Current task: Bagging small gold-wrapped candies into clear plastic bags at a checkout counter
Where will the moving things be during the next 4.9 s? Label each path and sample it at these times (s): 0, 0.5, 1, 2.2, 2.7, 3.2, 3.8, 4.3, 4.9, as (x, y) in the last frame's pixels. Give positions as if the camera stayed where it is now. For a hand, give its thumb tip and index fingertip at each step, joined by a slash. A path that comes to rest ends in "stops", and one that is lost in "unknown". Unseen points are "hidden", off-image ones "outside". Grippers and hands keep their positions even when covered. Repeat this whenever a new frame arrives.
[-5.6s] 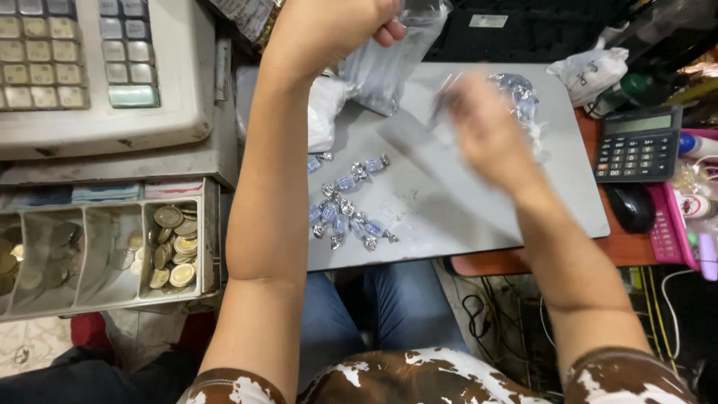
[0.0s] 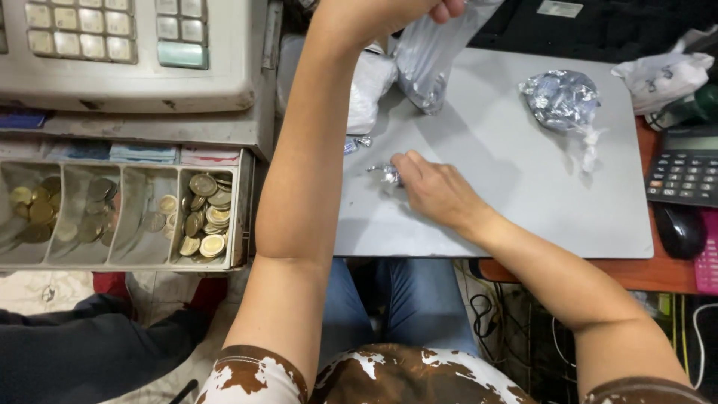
clear plastic bag of blue candies: hidden (428, 59) (433, 61) (446, 33) (492, 80) (432, 246) (374, 306) (432, 374) (416, 336)

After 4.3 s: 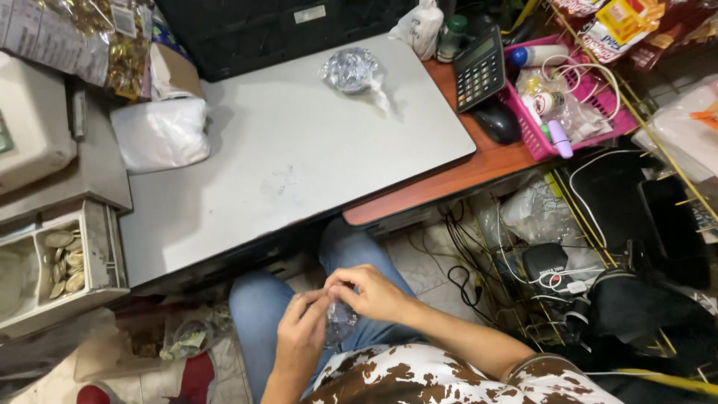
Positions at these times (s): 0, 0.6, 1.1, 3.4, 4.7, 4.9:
clear plastic bag of blue candies: (338, 318) (320, 295) (320, 299) (305, 69) stops
brown and yellow candy package: (79, 43) (79, 43) (79, 43) hidden (314, 264) (322, 313)
right hand: (333, 287)/(327, 289) (328, 295)/(325, 285) (318, 292)/(312, 289) (312, 46)/(311, 13) (303, 269)/(332, 242) (316, 334)/(332, 302)

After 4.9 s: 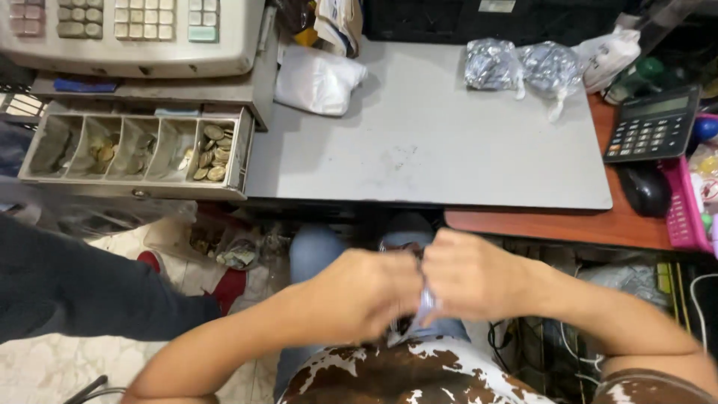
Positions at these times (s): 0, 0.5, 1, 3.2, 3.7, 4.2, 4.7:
brown and yellow candy package: (415, 297) (400, 324) (424, 245) hidden hidden hidden (339, 104)
left hand: (413, 302)/(417, 303) (369, 387)/(372, 394) (453, 268)/(448, 272) (443, 176)/(419, 126) (443, 171)/(419, 122) (435, 163)/(405, 106) (294, 157)/(274, 142)
right hand: (424, 318)/(441, 295) (442, 379)/(469, 374) (477, 252)/(457, 230) unknown

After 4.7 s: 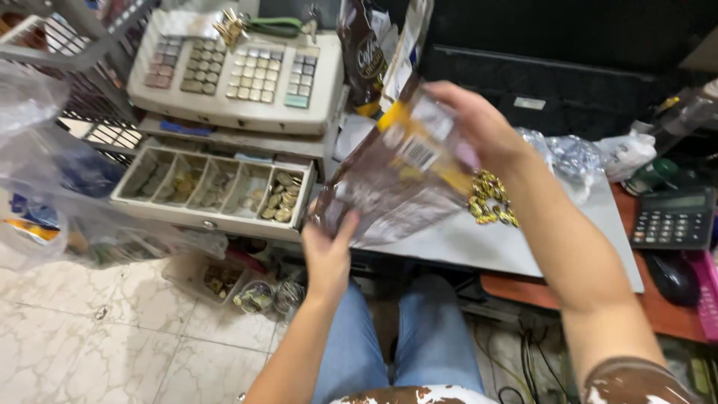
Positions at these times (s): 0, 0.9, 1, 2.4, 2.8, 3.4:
brown and yellow candy package: (395, 174) (370, 297) (368, 283) (407, 282) (403, 275) (523, 236)
brown and yellow candy package: (365, 56) (417, 82) (420, 117) hidden hidden (542, 176)
left hand: (352, 214)/(335, 198) (381, 195)/(374, 171) (378, 180)/(387, 196) (459, 228)/(450, 211) (451, 214)/(446, 194) (520, 206)/(492, 184)
right hand: (438, 105)/(419, 98) (497, 23)/(491, 27) (485, 56)/(493, 54) unknown

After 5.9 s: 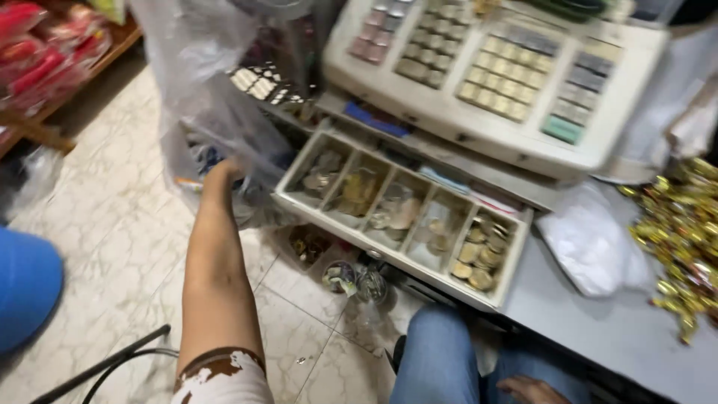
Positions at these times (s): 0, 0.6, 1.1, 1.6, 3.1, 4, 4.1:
white bundle of plastic bags: (591, 241) (591, 241) (616, 252) (706, 229) (644, 349) outside outside
left hand: (259, 159)/(261, 159) (209, 170)/(205, 180) (197, 201)/(177, 188) (629, 385)/(653, 368) (624, 383)/(653, 306) outside outside
right hand: (509, 395)/(496, 385) outside (633, 308)/(627, 288) outside (710, 374)/(712, 381) outside outside

